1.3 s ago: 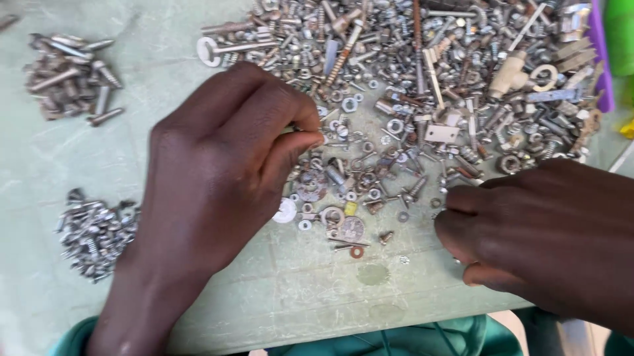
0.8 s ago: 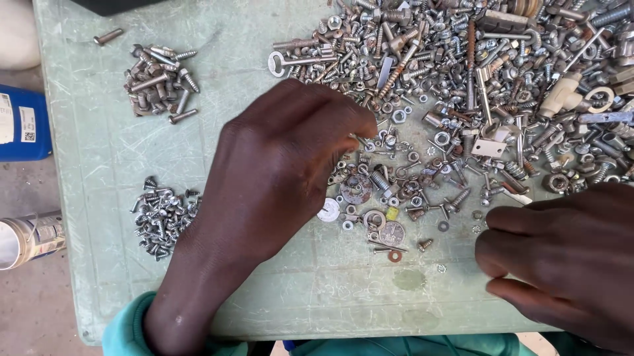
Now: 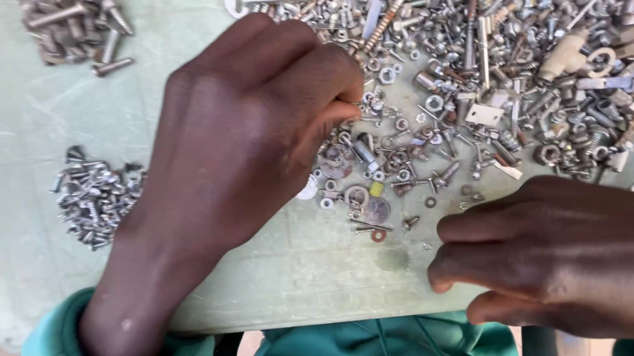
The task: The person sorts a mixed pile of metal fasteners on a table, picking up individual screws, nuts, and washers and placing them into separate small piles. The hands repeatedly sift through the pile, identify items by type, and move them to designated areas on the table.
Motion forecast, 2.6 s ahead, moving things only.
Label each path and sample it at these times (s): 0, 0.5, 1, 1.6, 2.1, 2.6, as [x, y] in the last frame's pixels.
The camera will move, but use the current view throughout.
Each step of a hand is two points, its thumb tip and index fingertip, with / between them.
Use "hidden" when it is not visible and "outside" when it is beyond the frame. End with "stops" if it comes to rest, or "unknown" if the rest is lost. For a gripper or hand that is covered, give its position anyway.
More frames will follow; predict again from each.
handful of small silver screws: hidden hidden hidden [575, 117] [459, 115] [245, 192]
short silver screw: hidden [434, 273] [444, 295] hidden hidden hidden
left hand: [361, 96]/[341, 101] [363, 89]/[336, 97] [340, 57]/[336, 46] [550, 134]/outside [372, 29]/[450, 11] [160, 134]/[222, 119]
right hand: [466, 316]/[446, 285] [449, 260]/[457, 250] [443, 289]/[445, 273] outside/[498, 74] unknown

